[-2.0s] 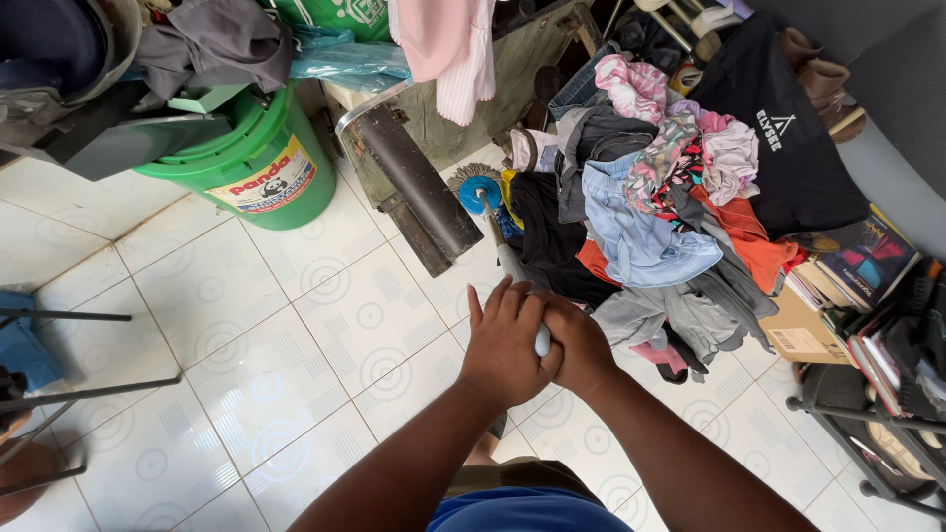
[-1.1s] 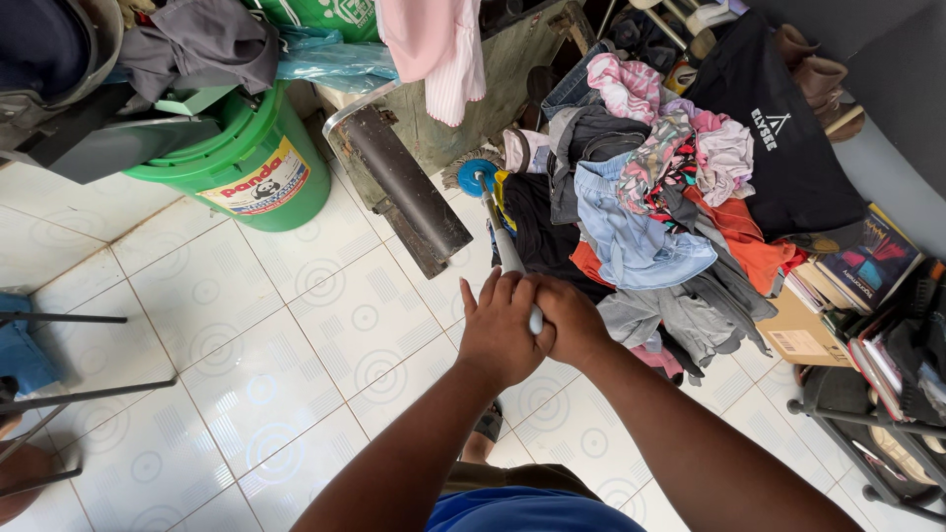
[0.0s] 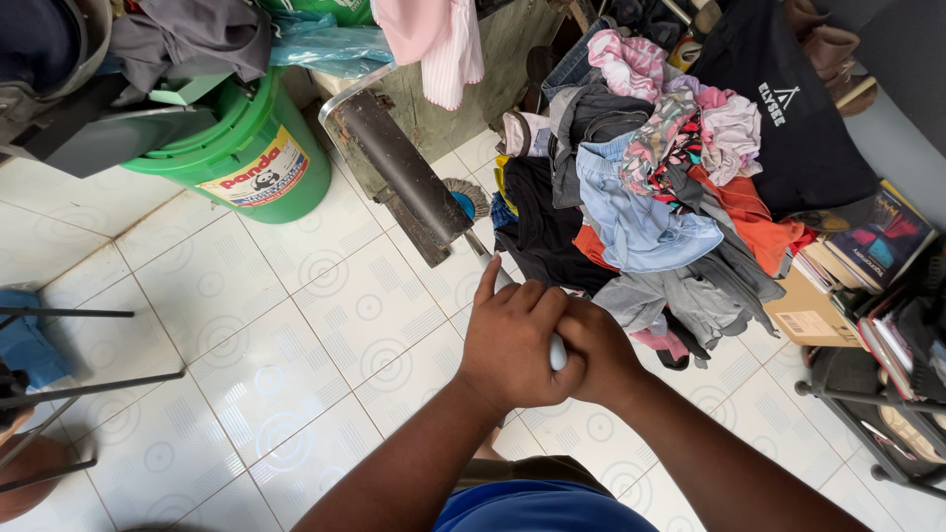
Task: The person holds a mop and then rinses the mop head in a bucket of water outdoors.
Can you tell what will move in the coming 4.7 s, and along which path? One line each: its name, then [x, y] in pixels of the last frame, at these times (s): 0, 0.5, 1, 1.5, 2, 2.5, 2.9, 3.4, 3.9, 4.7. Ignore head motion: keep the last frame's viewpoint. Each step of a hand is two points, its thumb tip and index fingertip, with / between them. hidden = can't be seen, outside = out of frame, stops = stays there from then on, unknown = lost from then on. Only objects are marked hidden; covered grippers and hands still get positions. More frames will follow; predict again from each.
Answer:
spin mop with blue head and grey handle: [482, 254] [467, 274] [448, 333] [436, 416] [424, 483] [451, 495] [467, 519] outside [487, 522] [494, 494]
left hand: [564, 357]/[557, 310] [526, 383]/[526, 336] [501, 454]/[506, 392] outside/[492, 506] outside outside outside outside outside outside
right hand: [537, 355]/[538, 329] [506, 372]/[512, 351] [475, 438]/[485, 414] [467, 529]/[477, 508] outside outside outside outside outside outside

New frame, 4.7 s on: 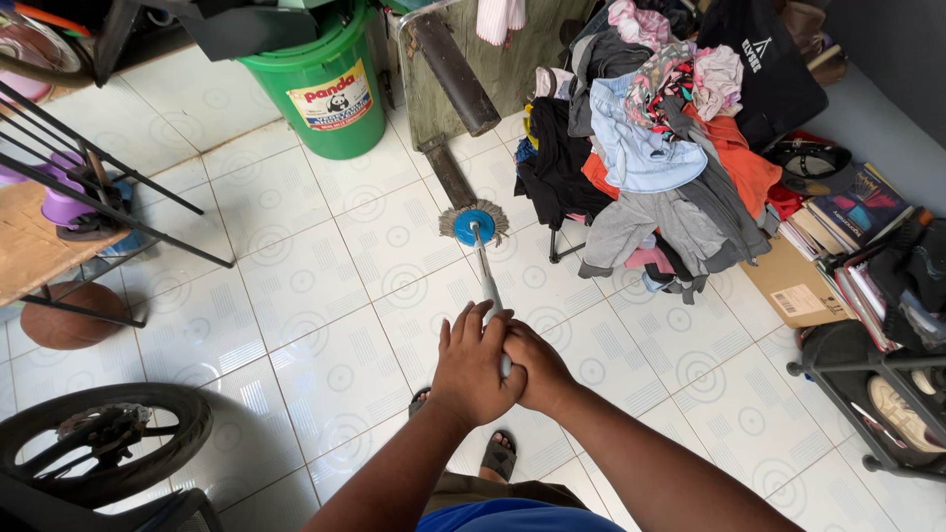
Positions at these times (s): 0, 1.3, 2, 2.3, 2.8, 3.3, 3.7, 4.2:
spin mop with blue head and grey handle: [485, 267] [493, 238] [489, 210] [497, 208] [487, 195] [482, 216] [495, 214] [492, 202]
left hand: [516, 369]/[506, 311] [525, 330]/[532, 283] [499, 306]/[512, 255] [505, 293]/[512, 248] [484, 260]/[498, 251] [514, 297]/[541, 261] [527, 292]/[515, 228] [530, 285]/[523, 221]
right hand: [488, 368]/[484, 337] [494, 326]/[507, 301] [478, 301]/[487, 277] [494, 287]/[498, 250] [517, 316]/[497, 304] [492, 306]/[500, 285] [496, 289]/[506, 263] [498, 288]/[508, 260]

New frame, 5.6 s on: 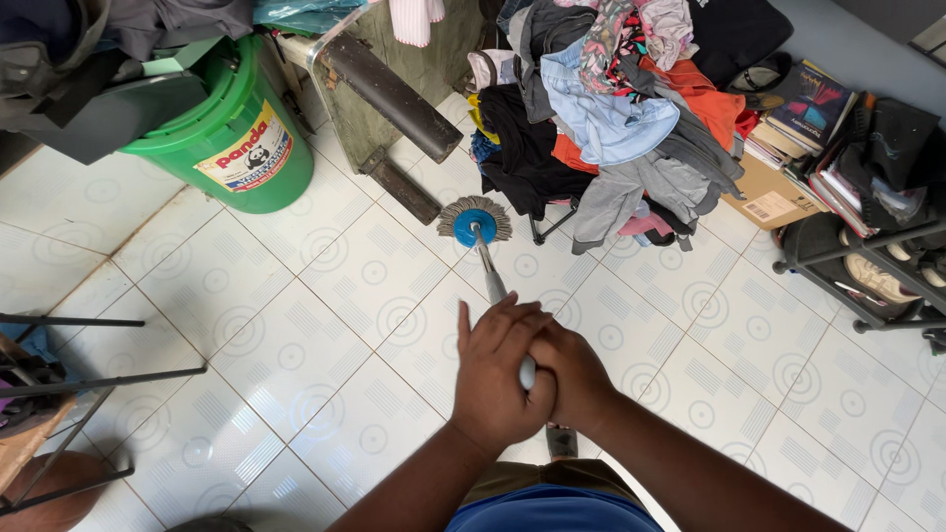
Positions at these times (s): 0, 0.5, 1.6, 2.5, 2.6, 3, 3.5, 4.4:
spin mop with blue head and grey handle: [486, 263] [520, 263] [525, 356] [471, 376] [459, 375] [447, 454] [406, 433] [415, 494]
left hand: [539, 371]/[546, 316] [577, 363]/[556, 313] [658, 435]/[626, 383] [596, 437]/[560, 396] [580, 435]/[547, 391] [583, 506]/[544, 467] [525, 490]/[497, 454] outside/[508, 507]
right hand: [506, 372]/[503, 333] [545, 362]/[545, 339] [615, 428]/[592, 397] [562, 428]/[544, 408] [553, 426]/[535, 407] [558, 496]/[536, 474] [503, 472]/[493, 459] [523, 531]/[513, 512]

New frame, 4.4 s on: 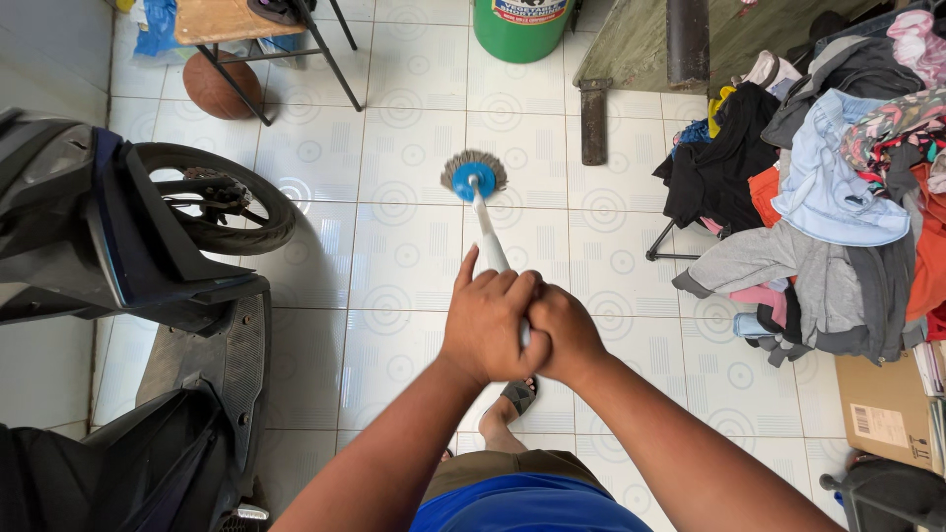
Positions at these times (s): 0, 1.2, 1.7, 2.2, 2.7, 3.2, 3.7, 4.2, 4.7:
spin mop with blue head and grey handle: [485, 225] [429, 368] [462, 388] [495, 467] [530, 504] [553, 489] [554, 458] outside [574, 491]
left hand: [537, 332]/[533, 287] [490, 508]/[480, 406] [507, 515]/[481, 418] outside outside outside outside/[587, 519] outside outside
right hand: [510, 332]/[515, 317] [442, 487]/[440, 452] [458, 506]/[456, 465] outside outside outside outside/[552, 525] outside outside

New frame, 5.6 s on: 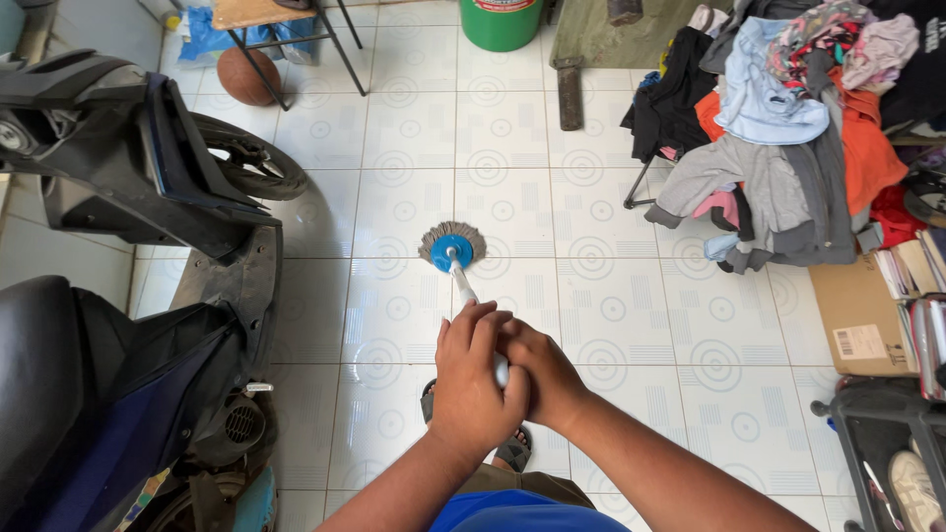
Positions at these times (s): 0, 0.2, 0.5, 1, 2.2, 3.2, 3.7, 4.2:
spin mop with blue head and grey handle: [461, 279] [453, 274] [449, 255] [477, 258] [486, 186] [493, 161] [514, 149] [519, 165]
left hand: [513, 369]/[503, 314] [497, 364]/[479, 313] [494, 339]/[478, 292] [528, 348]/[513, 287] [518, 272]/[526, 206] [502, 261]/[523, 219] [519, 246]/[537, 187] [523, 270]/[541, 207]
right hand: [485, 380]/[478, 346] [476, 368]/[470, 339] [476, 340]/[473, 315] [501, 350]/[504, 324] [500, 278]/[505, 249] [484, 273]/[492, 247] [499, 251]/[513, 227] [491, 262]/[498, 239]

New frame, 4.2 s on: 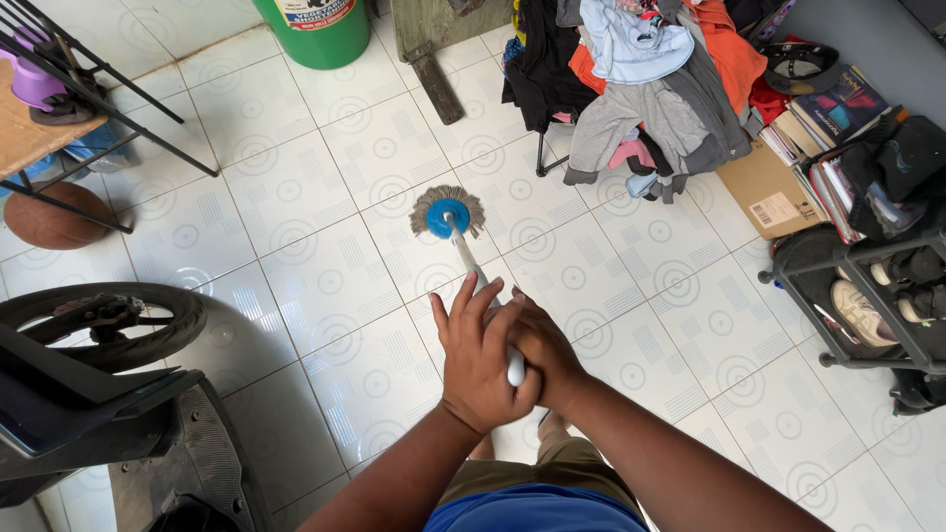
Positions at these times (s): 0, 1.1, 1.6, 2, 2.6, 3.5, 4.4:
spin mop with blue head and grey handle: [463, 250] [508, 237] [532, 268] [545, 228] [576, 231] [601, 223] [594, 212]
left hand: [530, 363]/[517, 296] [549, 359]/[555, 291] [574, 404]/[585, 336] [579, 339]/[584, 275] [588, 344]/[603, 295] [604, 311]/[605, 256] [606, 301]/[613, 261]
right hand: [483, 356]/[477, 328] [517, 349]/[518, 320] [532, 383]/[537, 361] [544, 327]/[548, 299] [561, 329]/[569, 307] [576, 299]/[584, 271] [581, 296]/[583, 272]

